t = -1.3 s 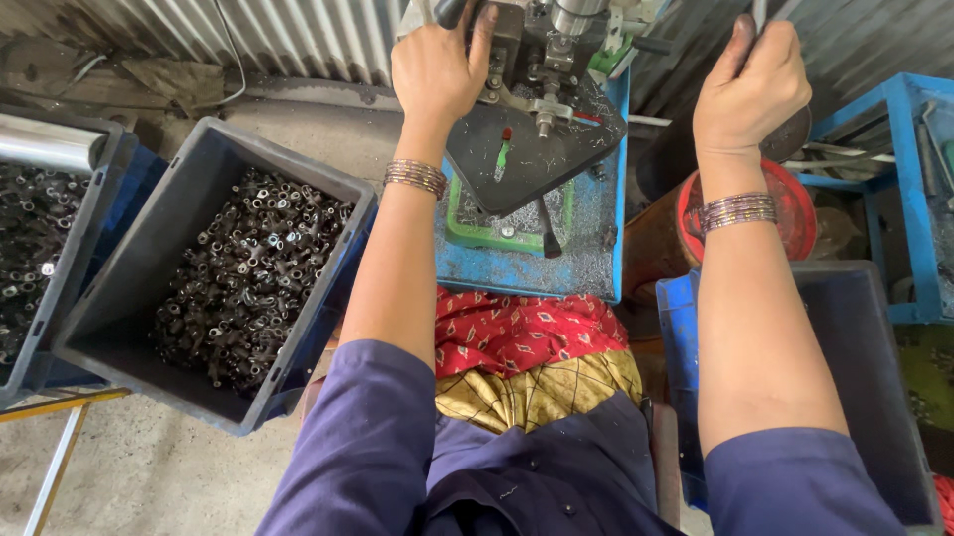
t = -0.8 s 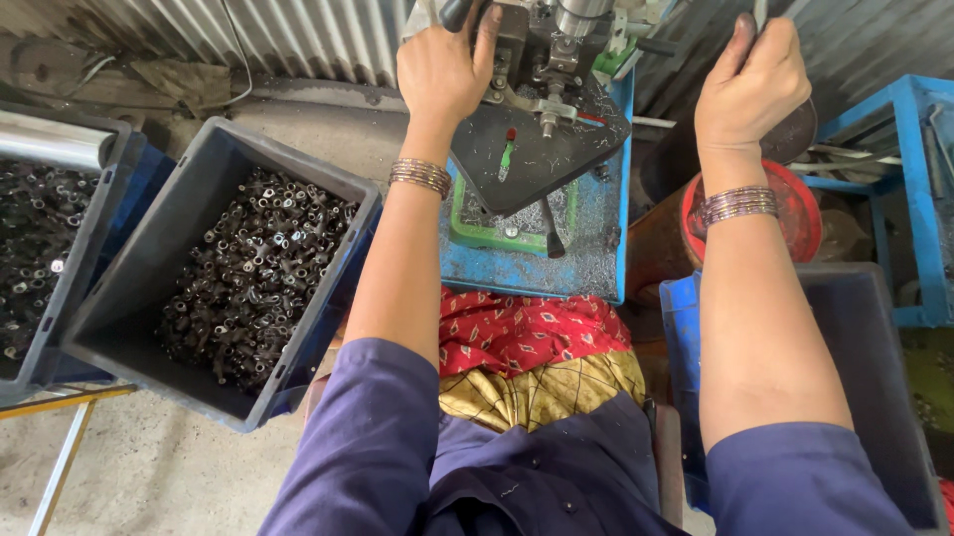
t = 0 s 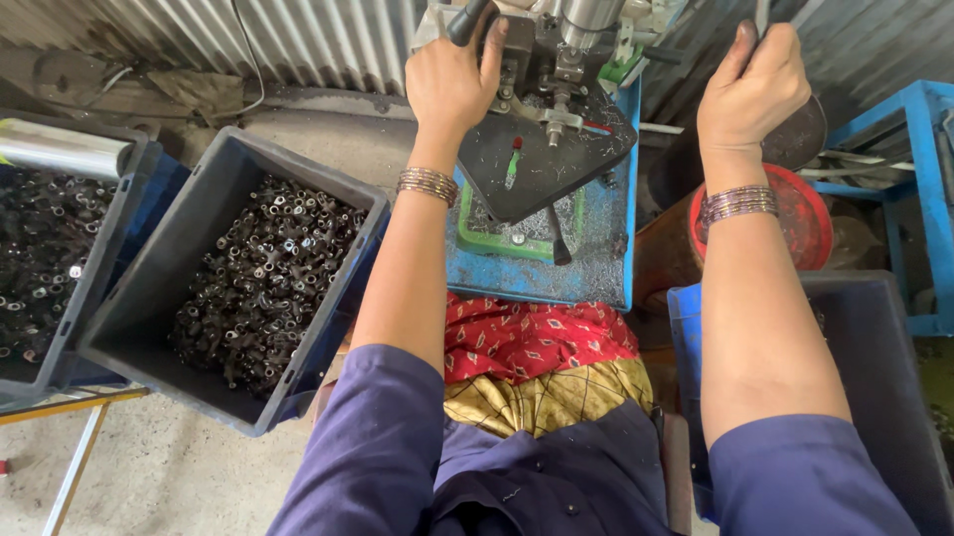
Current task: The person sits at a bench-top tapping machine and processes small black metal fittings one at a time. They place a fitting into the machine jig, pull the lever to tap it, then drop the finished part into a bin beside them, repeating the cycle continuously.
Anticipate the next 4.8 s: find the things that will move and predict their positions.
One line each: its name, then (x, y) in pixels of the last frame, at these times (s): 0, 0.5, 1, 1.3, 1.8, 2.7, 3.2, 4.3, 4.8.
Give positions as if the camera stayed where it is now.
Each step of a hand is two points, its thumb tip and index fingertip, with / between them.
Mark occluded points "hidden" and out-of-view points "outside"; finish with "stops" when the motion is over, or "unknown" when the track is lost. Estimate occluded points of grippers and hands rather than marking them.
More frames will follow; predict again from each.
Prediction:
metal feed lever: (762, 21) outside (806, 5) (804, 8) (797, 13) (810, 15) (810, 10) (773, 15) (770, 20)
metal toggle clamp: (520, 106) (518, 106) (490, 99) (472, 103) (472, 103) (472, 103) (472, 103) (519, 107) (522, 107)
small black metal fitting: hidden hidden hidden hidden hidden (536, 107) (571, 119) (563, 91) (563, 91)
left hand: (501, 25)/(492, 2) (499, 25)/(492, 8) (503, 99)/(481, 68) (516, 72)/(541, 62) (662, 182)/(664, 157) (551, 93)/(546, 85) (577, 108)/(577, 88) (497, 22)/(463, 70) (499, 21)/(461, 71)
right hand: (750, 21)/(762, 41) (735, 2)/(753, 14) (792, 33)/(808, 69) (800, 26)/(812, 55) (788, 21)/(802, 36) (798, 25)/(804, 42) (808, 24)/(812, 51) (758, 44)/(769, 66) (757, 34)/(771, 54)

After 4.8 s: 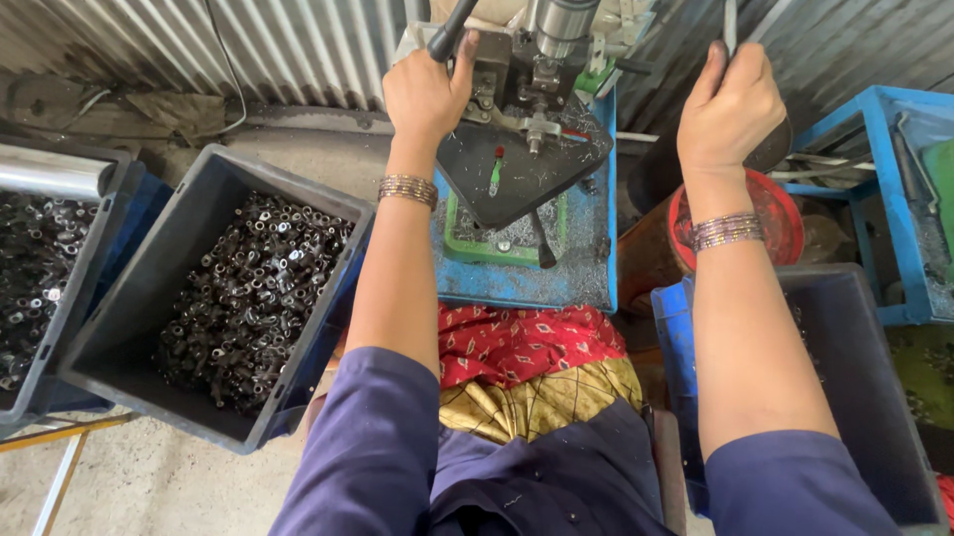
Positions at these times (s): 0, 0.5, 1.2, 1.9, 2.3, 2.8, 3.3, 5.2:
metal feed lever: (730, 33) (732, 33) (724, 32) (723, 32) (721, 31) (710, 8) (758, 16) hidden
metal toggle clamp: (502, 119) (502, 118) (500, 117) (501, 119) (499, 118) (499, 116) (457, 112) (486, 88)
left hand: (477, 37)/(442, 86) (484, 38)/(445, 86) (481, 39)/(440, 82) (480, 41)/(441, 87) (476, 39)/(439, 84) (470, 36)/(441, 79) (503, 101)/(483, 77) (407, 306)/(414, 296)
right hand: (719, 45)/(734, 64) (721, 43)/(733, 61) (711, 41)/(725, 59) (710, 37)/(724, 56) (708, 34)/(722, 53) (694, 17)/(715, 19) (750, 46)/(764, 67) unknown

